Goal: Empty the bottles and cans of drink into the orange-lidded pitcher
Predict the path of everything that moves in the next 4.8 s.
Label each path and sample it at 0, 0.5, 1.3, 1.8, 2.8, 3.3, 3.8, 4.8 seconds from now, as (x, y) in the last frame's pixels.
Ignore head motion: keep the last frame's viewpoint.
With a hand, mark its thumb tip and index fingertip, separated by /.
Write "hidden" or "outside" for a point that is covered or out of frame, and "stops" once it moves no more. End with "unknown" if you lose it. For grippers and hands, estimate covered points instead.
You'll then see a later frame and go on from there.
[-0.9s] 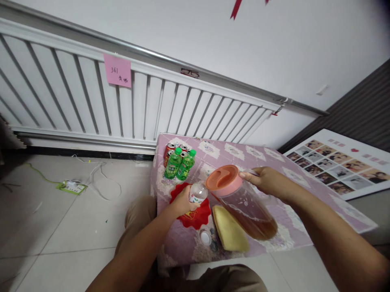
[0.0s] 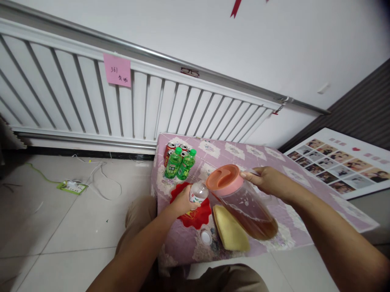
clear pitcher with orange lid: (242, 203) (242, 203) (237, 205) (247, 205) (250, 227) (250, 227) (253, 229) (268, 221)
left hand: (199, 206)/(195, 189) (199, 206)/(195, 189) (199, 206)/(196, 190) (199, 207)/(194, 184) (249, 209)/(251, 206) unknown
right hand: (235, 173)/(254, 184) (236, 173)/(254, 184) (249, 181)/(266, 197) (285, 197)/(291, 219) (278, 234)/(278, 256) (281, 237)/(282, 259) (284, 237)/(287, 261) (296, 235)/(288, 252)

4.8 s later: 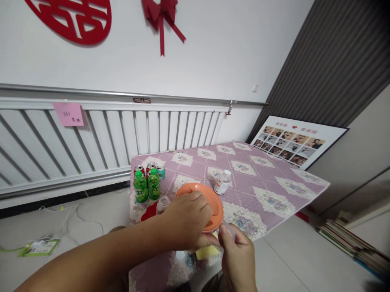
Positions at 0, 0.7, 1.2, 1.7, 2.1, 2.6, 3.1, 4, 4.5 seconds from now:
clear pitcher with orange lid: (200, 217) (202, 217) (201, 218) (195, 216) (191, 213) (188, 209) (185, 209) (183, 205) (184, 205)
left hand: (222, 247)/(204, 219) (212, 249)/(210, 204) (195, 254)/(179, 216) (192, 243)/(182, 212) (168, 225)/(161, 206) (166, 215)/(161, 196) stops
right hand: (219, 223)/(221, 240) (220, 219)/(222, 235) (221, 210)/(231, 230) (207, 196)/(220, 212) (203, 192)/(215, 206) (197, 189)/(211, 201) (192, 188)/(205, 199) (187, 185)/(197, 193) (187, 185)/(197, 192)

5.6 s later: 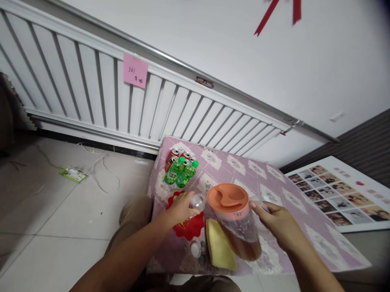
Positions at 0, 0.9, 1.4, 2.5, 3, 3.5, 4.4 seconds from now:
right hand: (247, 201)/(250, 213) (248, 199)/(251, 212) (248, 199)/(257, 214) (248, 199)/(261, 215) (248, 198)/(261, 215) (249, 198)/(257, 213) (245, 199)/(259, 216)

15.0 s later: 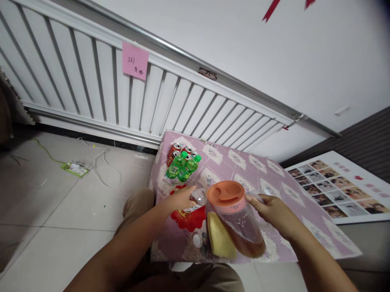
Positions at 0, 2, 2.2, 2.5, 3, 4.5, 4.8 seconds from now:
clear pitcher with orange lid: (236, 219) (237, 219) (237, 219) (237, 219) (237, 219) (236, 220) (247, 207)
right hand: (241, 195)/(255, 210) (240, 194)/(255, 207) (240, 194)/(256, 207) (240, 195)/(255, 207) (239, 195)/(255, 207) (261, 208)/(266, 226) (280, 209)/(276, 224)

